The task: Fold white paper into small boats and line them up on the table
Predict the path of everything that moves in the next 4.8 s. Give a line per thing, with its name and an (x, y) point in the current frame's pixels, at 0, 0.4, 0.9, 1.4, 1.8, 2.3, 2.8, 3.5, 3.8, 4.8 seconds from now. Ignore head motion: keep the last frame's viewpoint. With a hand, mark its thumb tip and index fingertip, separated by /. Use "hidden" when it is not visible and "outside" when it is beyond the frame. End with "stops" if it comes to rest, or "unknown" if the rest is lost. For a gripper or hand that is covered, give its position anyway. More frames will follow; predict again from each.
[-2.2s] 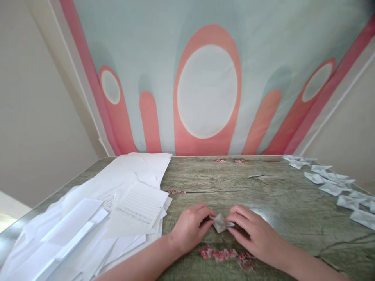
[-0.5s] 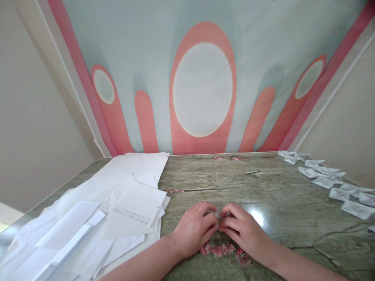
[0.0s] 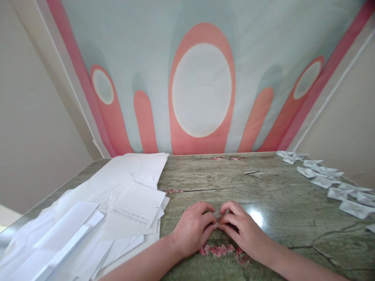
left hand: (215, 226)/(216, 227) (215, 225)/(216, 225) (216, 224)/(218, 224) (219, 232)/(218, 223) (218, 232)/(216, 220) (212, 220)/(214, 220) (209, 218)/(213, 219) (209, 217)/(210, 217) (210, 216)/(211, 214) (206, 215)/(208, 208)
right hand: (222, 225)/(222, 230) (224, 224)/(223, 228) (224, 221)/(218, 220) (222, 229)/(219, 222) (224, 226)/(221, 220) (227, 221)/(222, 219) (227, 219)/(226, 220) (226, 217)/(228, 223) (227, 214)/(226, 219) (228, 213)/(225, 217)

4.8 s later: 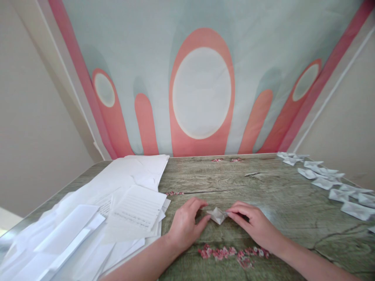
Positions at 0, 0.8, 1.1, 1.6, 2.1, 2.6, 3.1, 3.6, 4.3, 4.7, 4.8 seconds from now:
left hand: (207, 217)/(210, 210) (215, 228)/(215, 229) (216, 228)/(215, 230) (215, 227)/(216, 226) (214, 225)/(217, 229) (215, 227)/(217, 219) (215, 226)/(215, 221) (217, 226)/(216, 217) (206, 214)/(207, 217) stops

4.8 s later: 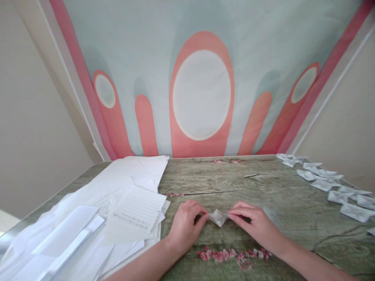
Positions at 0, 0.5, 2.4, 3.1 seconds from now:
small white paper boat: (218, 218) (218, 216) (303, 161) (302, 158)
left hand: (207, 216)/(207, 218) (205, 213)/(207, 215) (205, 208)/(207, 213) (205, 209)/(207, 215)
right hand: (231, 217)/(227, 220) (232, 214)/(228, 216) (307, 156)/(305, 153) (302, 157)/(300, 156)

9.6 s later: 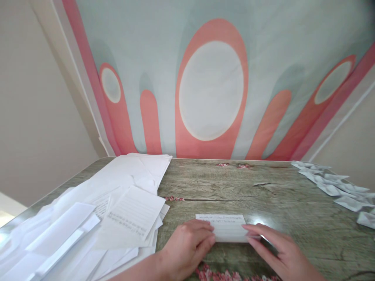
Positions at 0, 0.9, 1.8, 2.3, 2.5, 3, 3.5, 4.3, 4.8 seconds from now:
left hand: (213, 239)/(219, 245) (225, 265)/(229, 229) (227, 279)/(226, 234) (227, 280)/(226, 234) unknown
right hand: (253, 244)/(243, 232) (242, 222)/(245, 233) (245, 223)/(240, 221) (245, 222)/(241, 222) (245, 221)/(242, 222) (243, 236)/(235, 225) (241, 242)/(233, 225) (240, 242)/(232, 228) (238, 243)/(230, 231)

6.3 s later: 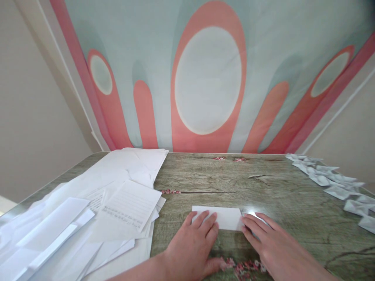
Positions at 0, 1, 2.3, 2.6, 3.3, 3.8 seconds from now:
left hand: (231, 270)/(221, 228) (230, 269)/(225, 228) (196, 253)/(195, 235) (194, 258)/(195, 237) (221, 253)/(219, 226) (223, 258)/(219, 225)
right hand: (250, 244)/(241, 230) (239, 239)/(227, 229) (255, 241)/(241, 233) (255, 240)/(241, 233) (246, 231)/(233, 224) (235, 227)/(231, 212)

